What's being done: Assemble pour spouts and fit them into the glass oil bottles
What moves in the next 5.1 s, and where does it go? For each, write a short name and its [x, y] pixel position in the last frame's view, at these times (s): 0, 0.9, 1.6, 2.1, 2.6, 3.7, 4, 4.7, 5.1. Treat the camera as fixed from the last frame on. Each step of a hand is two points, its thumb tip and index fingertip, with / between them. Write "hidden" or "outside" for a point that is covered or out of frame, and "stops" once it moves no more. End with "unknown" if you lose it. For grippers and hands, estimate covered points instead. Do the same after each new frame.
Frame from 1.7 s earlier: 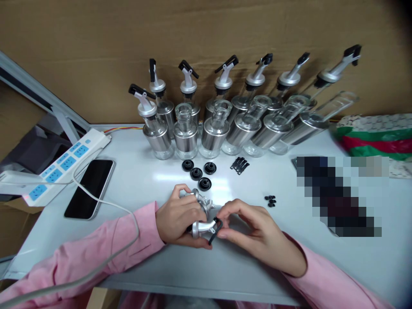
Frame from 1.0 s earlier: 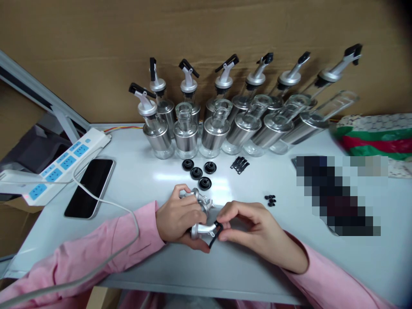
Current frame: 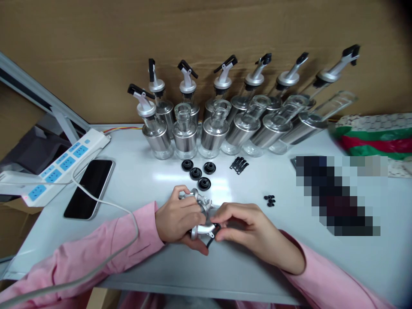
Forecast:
silver pour spout with black lever and stopper: [204, 231] [204, 231] [202, 225] [204, 223] [206, 224] [204, 220] [203, 220] [208, 213] [208, 215]
left hand: [215, 254]/[203, 223] [215, 253]/[202, 225] [205, 227]/[201, 220] [211, 247]/[208, 205] [209, 243]/[206, 211] [208, 241]/[202, 205] [209, 234]/[201, 206] [202, 224]/[197, 204] [196, 222]/[194, 211]
right hand: [213, 238]/[213, 229] [217, 241]/[228, 251] [214, 234]/[211, 218] [215, 241]/[223, 235] [216, 235]/[225, 232] [215, 234]/[213, 223] [213, 242]/[214, 224] [220, 216]/[226, 216] [220, 215]/[220, 211]

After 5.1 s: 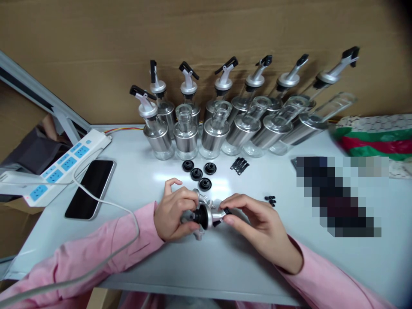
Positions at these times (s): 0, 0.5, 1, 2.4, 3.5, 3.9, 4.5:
silver pour spout with black lever and stopper: [209, 215] [213, 215] [213, 220] [221, 212] hidden [262, 194] [329, 167]
glass oil bottle with steel sleeve: [185, 136] [185, 136] [185, 136] [185, 136] [206, 129] [235, 192] [238, 200]
left hand: [197, 223]/[195, 211] [202, 219]/[201, 211] [200, 223]/[199, 211] [198, 215]/[202, 212] [209, 227]/[212, 215] [208, 239]/[207, 222] [206, 236]/[211, 220]
right hand: [221, 216]/[221, 212] [225, 218]/[226, 216] [225, 223]/[228, 223] [225, 209]/[216, 205] [270, 126]/[261, 130] [257, 194]/[253, 195] [340, 161]/[307, 159]

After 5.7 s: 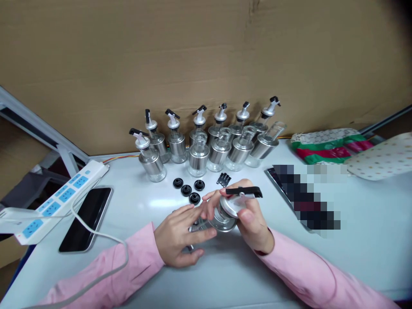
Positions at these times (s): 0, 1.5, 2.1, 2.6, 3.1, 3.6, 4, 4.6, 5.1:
silver pour spout with black lever and stopper: [237, 200] [252, 196] [172, 132] [169, 138] stops
glass oil bottle with steel sleeve: [223, 216] [223, 209] [173, 160] stops
left hand: [201, 250]/[218, 233] [199, 241]/[204, 218] [196, 229]/[205, 213] [197, 229]/[204, 223] [197, 229]/[200, 220] [200, 236]/[205, 227] [200, 235]/[205, 225] [202, 227]/[203, 212] [203, 231]/[204, 213]
right hand: [242, 215]/[226, 199] [230, 210]/[228, 194] [173, 149]/[169, 129] [170, 153]/[167, 138] [202, 193]/[198, 177] [194, 201]/[191, 181] [194, 191]/[190, 182] [206, 226]/[208, 222] [210, 220]/[206, 220]

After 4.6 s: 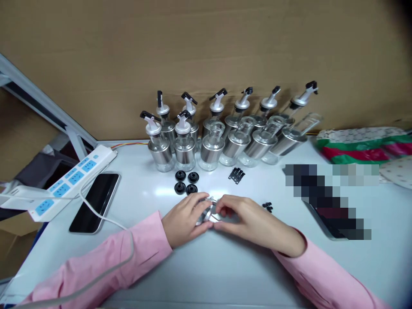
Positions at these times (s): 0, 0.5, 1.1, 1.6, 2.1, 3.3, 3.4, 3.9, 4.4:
bare silver spout body: [212, 213] [214, 215] [220, 220] [216, 214] [217, 215] [217, 215] [215, 213] stops
small black spout tip: hidden hidden hidden hidden hidden [264, 201] [260, 196] [231, 199] [224, 197]
left hand: [211, 222]/[213, 207] [212, 226]/[214, 208] [217, 231]/[218, 220] [214, 227]/[213, 214] [214, 226]/[218, 217] [212, 225]/[217, 218] [212, 225]/[216, 216] [213, 225]/[216, 212] [212, 224]/[217, 212]
right hand: [216, 221]/[218, 218] [220, 215]/[216, 216] [216, 207]/[222, 220] [220, 204]/[217, 206] [236, 198]/[233, 201] [263, 199]/[265, 204] [259, 194]/[260, 199] [226, 202]/[231, 201] [224, 204]/[222, 195]

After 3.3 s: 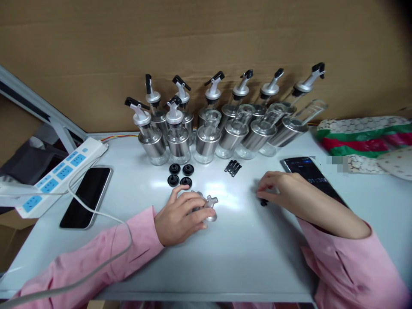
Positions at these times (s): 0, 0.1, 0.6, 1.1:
small black spout tip: [259, 193] [255, 189] [225, 193] [218, 191]
right hand: [259, 191]/[260, 196] [254, 187]/[255, 191] [220, 196]/[226, 195] [218, 199]/[216, 189]

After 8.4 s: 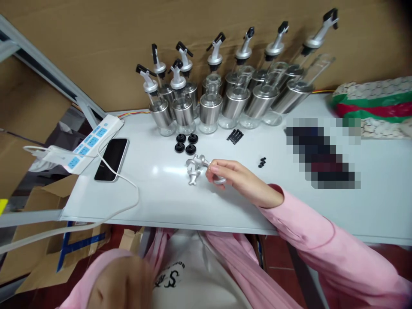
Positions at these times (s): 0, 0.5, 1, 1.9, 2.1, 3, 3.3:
bare silver spout body: [218, 176] [220, 174] [218, 174] [212, 162] [215, 158] [211, 160] [210, 161]
right hand: [208, 166]/[213, 181] [214, 162]/[213, 178] [211, 164]/[211, 178] [218, 154]/[211, 166] [227, 150]/[215, 160] [216, 155]/[213, 150] [217, 154]/[217, 154]

